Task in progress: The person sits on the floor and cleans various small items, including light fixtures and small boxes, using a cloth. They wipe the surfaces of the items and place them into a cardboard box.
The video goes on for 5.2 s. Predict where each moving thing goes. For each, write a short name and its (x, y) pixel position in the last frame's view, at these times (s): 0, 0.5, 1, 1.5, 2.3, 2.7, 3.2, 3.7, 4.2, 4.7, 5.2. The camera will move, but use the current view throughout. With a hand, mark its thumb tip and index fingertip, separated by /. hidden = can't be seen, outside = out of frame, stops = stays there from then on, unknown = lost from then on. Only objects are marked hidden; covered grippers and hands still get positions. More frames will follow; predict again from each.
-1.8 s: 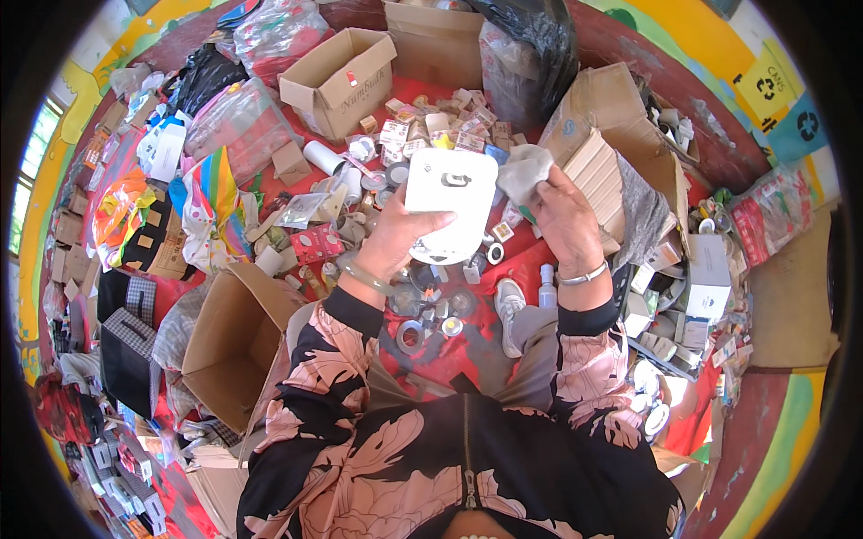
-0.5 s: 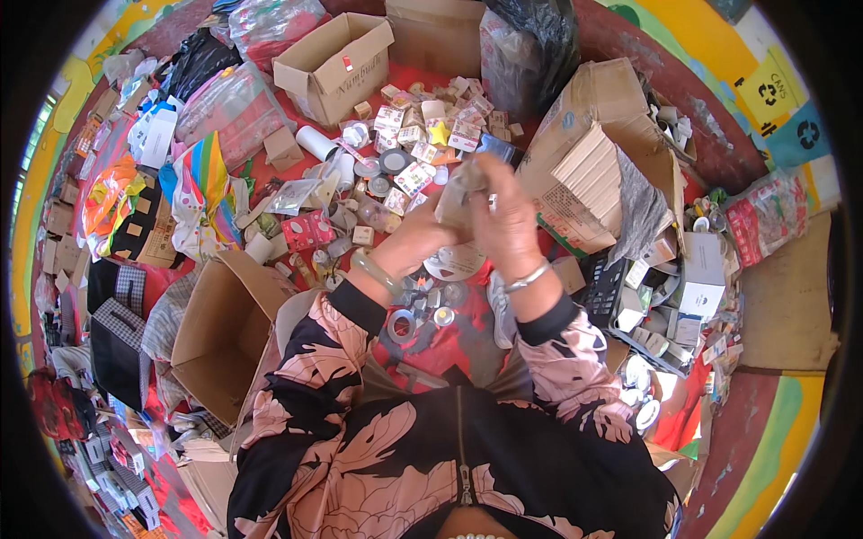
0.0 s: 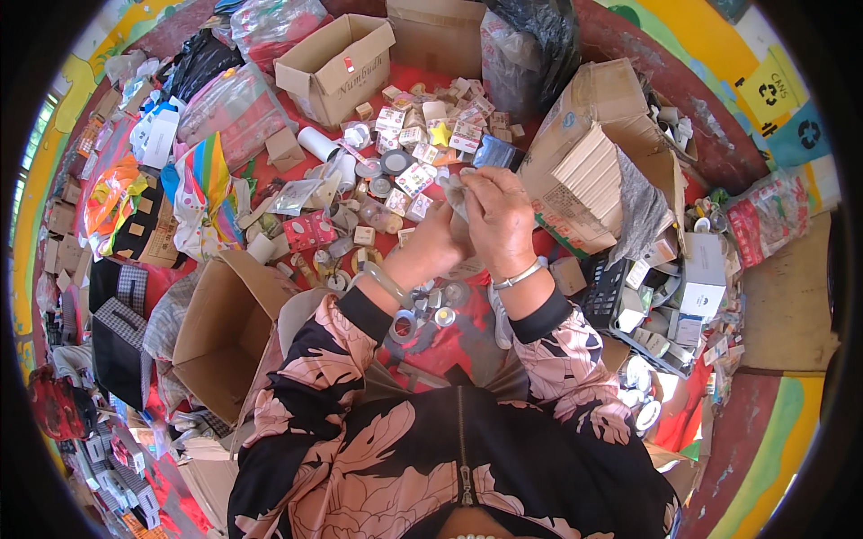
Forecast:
grey wiping cloth: (456, 197) (530, 165) (422, 198) (432, 221) (518, 179) (471, 197) (531, 211) (510, 214) (498, 215) (454, 181) (491, 185)
packaged red mushroom night light: (462, 256) (436, 179) (442, 174) (438, 165) (446, 182) (473, 232) (460, 184) (462, 158) (415, 166) (445, 196) (466, 222)
left hand: (478, 243)/(473, 196) (409, 165)/(431, 151) (393, 157)/(443, 155) (409, 162)/(436, 154) (421, 168)/(430, 150) (471, 212)/(480, 188) (444, 203)/(442, 148) (423, 175)/(412, 146) (397, 157)/(421, 143) (427, 183)/(454, 176) (465, 209)/(484, 205)
right hand: (469, 196)/(465, 183) (536, 174)/(535, 157) (428, 217)/(425, 200) (449, 214)/(439, 204) (526, 176)/(525, 158) (500, 202)/(491, 192) (534, 172)/(521, 180) (507, 179)/(501, 177) (501, 183)/(493, 182) (462, 195)/(458, 175) (497, 188)/(499, 176)

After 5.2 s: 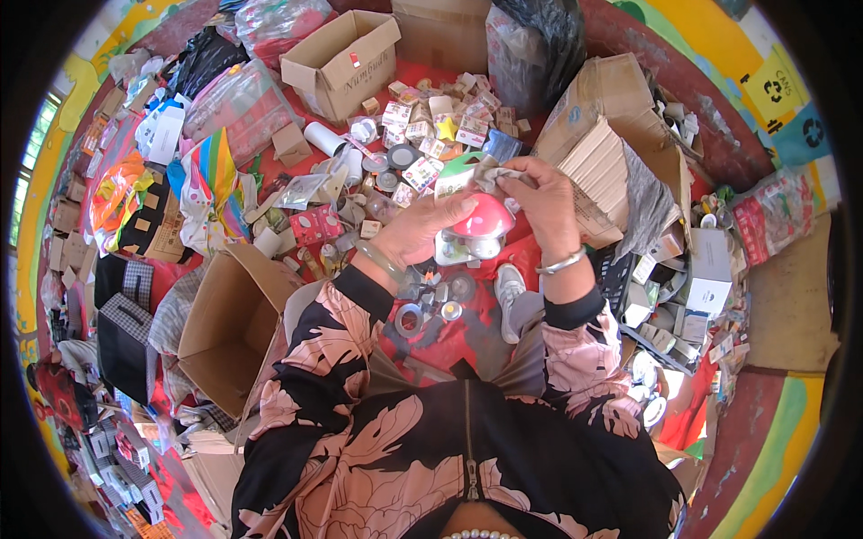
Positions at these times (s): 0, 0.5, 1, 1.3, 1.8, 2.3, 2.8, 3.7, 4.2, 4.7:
grey wiping cloth: (496, 177) (554, 181) (534, 251) (526, 258) (518, 265) (524, 266) (533, 272) (523, 269) (523, 176) (463, 215)
packaged red mushroom night light: (472, 213) (370, 179) (219, 338) hidden hidden hidden hidden hidden hidden hidden
yellow and pink ladybug night light: hidden hidden (395, 217) (395, 217) (395, 217) (395, 217) (398, 217) (430, 173) (486, 193) (444, 161)
left hand: (471, 199)/(489, 196) (338, 171)/(375, 163) (193, 333)/(192, 323) (194, 236)/(189, 213) (391, 180)/(383, 182) (391, 214)/(377, 204) (404, 221)/(390, 213) (406, 160)/(440, 153) (465, 152)/(502, 158) (418, 133)/(456, 135)
right hand: (502, 180)/(504, 168) (567, 176)/(567, 168) (541, 239)/(539, 232) (534, 245)/(530, 239) (528, 255)/(524, 245) (533, 254)/(531, 246) (543, 261)/(542, 256) (542, 254)/(537, 243) (549, 196)/(552, 182) (494, 212)/(480, 198)

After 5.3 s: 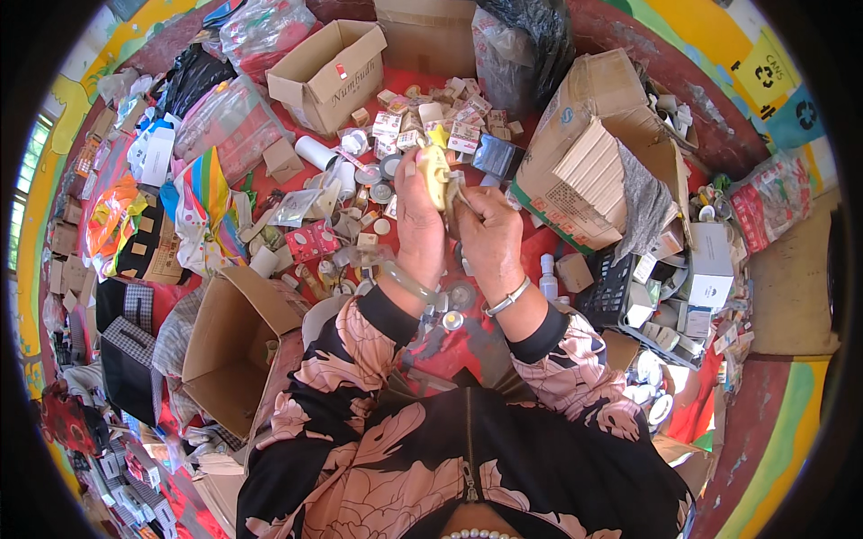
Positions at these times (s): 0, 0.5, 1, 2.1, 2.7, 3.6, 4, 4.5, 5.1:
grey wiping cloth: (454, 193) (455, 222) (462, 188) (498, 184) (439, 201) (481, 192) (439, 208) (497, 183) (548, 166)
yellow and pink ladybug night light: (434, 177) (446, 179) (442, 194) (431, 184) (428, 171) (455, 190) (435, 163) (424, 188) (454, 214)
left hand: (408, 164)/(430, 148) (407, 165)/(430, 146) (417, 169)/(443, 160) (406, 169)/(431, 160) (402, 167)/(425, 153) (461, 198)/(453, 164) (415, 168)/(429, 151) (393, 163)/(423, 153) (432, 181)/(464, 185)
right hand: (462, 204)/(457, 188) (468, 204)/(463, 189) (462, 207)/(455, 176) (509, 175)/(506, 164) (445, 213)/(442, 192) (481, 190)/(481, 185) (449, 210)/(447, 195) (502, 186)/(498, 169) (551, 157)/(548, 146)

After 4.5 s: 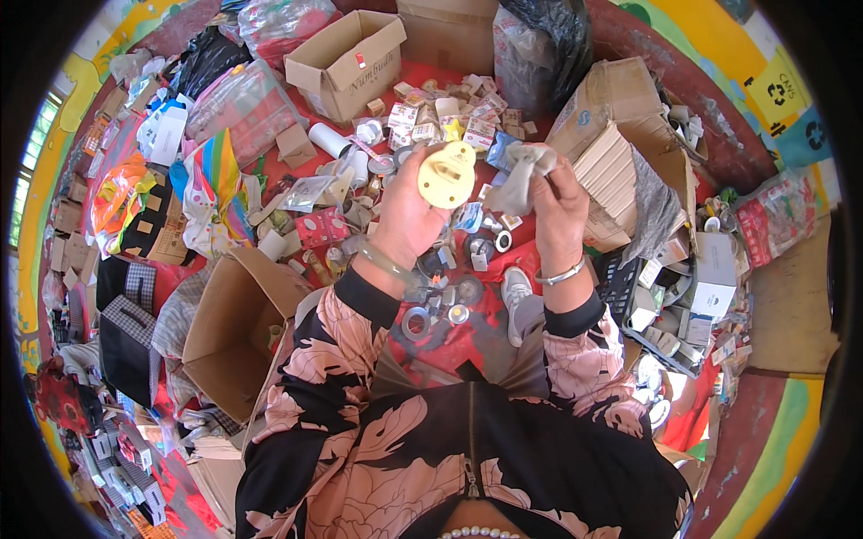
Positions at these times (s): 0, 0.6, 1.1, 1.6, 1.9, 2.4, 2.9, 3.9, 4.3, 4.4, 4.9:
grey wiping cloth: (519, 177) (567, 164) (481, 173) (473, 185) (513, 162) (462, 177) (493, 183) (471, 171) (442, 170) (454, 158) (528, 147)
yellow and pink ladybug night light: (446, 177) (473, 204) (461, 183) (449, 172) (452, 176) (442, 173) (472, 180) hidden hidden hidden (455, 186)
left hand: (417, 149)/(447, 143) (455, 171)/(486, 177) (435, 157)/(461, 149) (426, 152)/(449, 142) (426, 155)/(455, 150) (422, 163)/(436, 143) (448, 156)/(477, 168) (465, 173)/(487, 189) (425, 162)/(460, 164) (442, 166)/(473, 171) (419, 152)/(470, 161)
right hand: (523, 180)/(521, 163) (570, 156)/(568, 145) (490, 193)/(487, 176) (490, 200)/(487, 185) (525, 167)/(523, 156) (469, 195)/(469, 170) (497, 177)/(502, 160) (485, 178)/(482, 158) (460, 204)/(453, 171) (466, 193)/(459, 163) (533, 164)/(533, 147)

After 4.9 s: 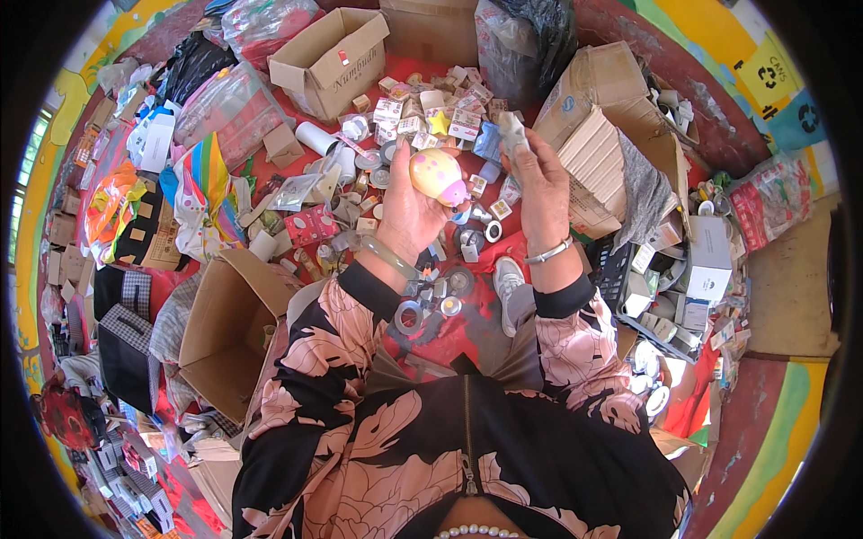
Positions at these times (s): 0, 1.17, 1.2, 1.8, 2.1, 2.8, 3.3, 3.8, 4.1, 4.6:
grey wiping cloth: (511, 135) (448, 171) (447, 179) (486, 206) (506, 236) (513, 252) (543, 259) (550, 231) (581, 181) (467, 155)
yellow and pink ladybug night light: (438, 177) (422, 180) (421, 175) (217, 282) (256, 337) hidden hidden hidden hidden hidden
small yellow box with colourful print: (397, 194) (397, 194) (397, 194) (397, 194) (397, 194) (397, 194) (402, 195) (434, 176) (502, 181) (471, 195)
left hand: (399, 144)/(451, 151) (399, 153)/(427, 151) (396, 152)/(424, 152) (209, 273)/(206, 266) (211, 303)/(216, 304) (395, 182)/(387, 181) (398, 206)/(399, 191) (434, 185)/(427, 166) (494, 207)/(488, 152) (488, 229)/(474, 165)
right hand: (516, 151)/(516, 134) (458, 192)/(451, 175) (453, 197)/(445, 182) (501, 206)/(489, 193) (521, 236)/(509, 222) (528, 252)/(515, 240) (556, 256)/(547, 246) (566, 234)/(557, 221) (576, 214)/(581, 186) (488, 152)/(481, 141)

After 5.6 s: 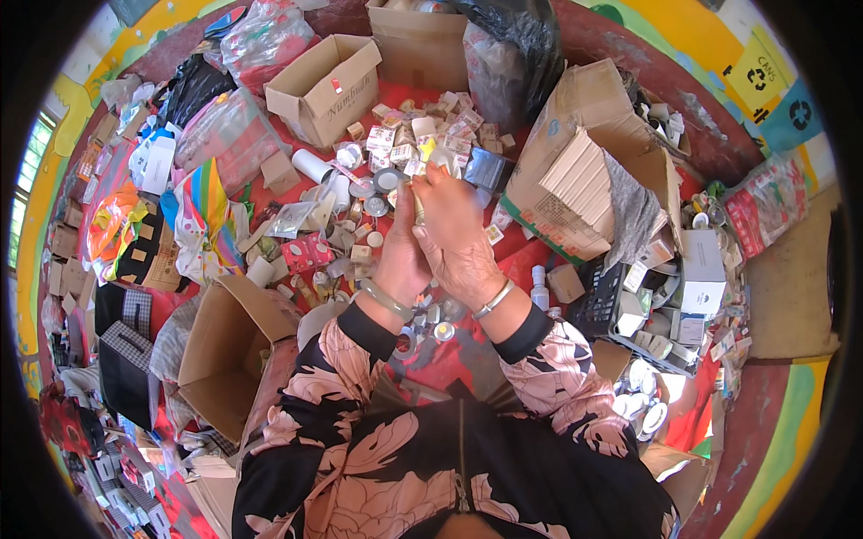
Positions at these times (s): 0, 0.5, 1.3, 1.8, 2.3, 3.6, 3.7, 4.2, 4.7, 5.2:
grey wiping cloth: (429, 181) (418, 177) (403, 203) (461, 182) (487, 188) (451, 201) (457, 231) (468, 217) (497, 199) (428, 188)
small yellow box with colourful print: (419, 205) hidden hidden (445, 218) (462, 219) (438, 217) (442, 219) (463, 244) (466, 230) (418, 208)
left hand: (400, 190)/(443, 181) (393, 200)/(431, 189) (402, 198)/(439, 195) (429, 195)/(458, 195) (447, 209)/(460, 194) (467, 233)/(451, 189) (465, 243)/(453, 197) (464, 260)/(466, 212) (459, 241)/(459, 206) (399, 196)/(426, 191)
right hand: (423, 221)/(423, 180) (409, 242)/(392, 205) (421, 237)/(411, 197) (475, 184)/(467, 187) (505, 178)/(482, 179) (452, 202)/(460, 177) (464, 193)/(461, 185) (475, 191)/(462, 194) (507, 169)/(508, 199) (438, 204)/(438, 176)

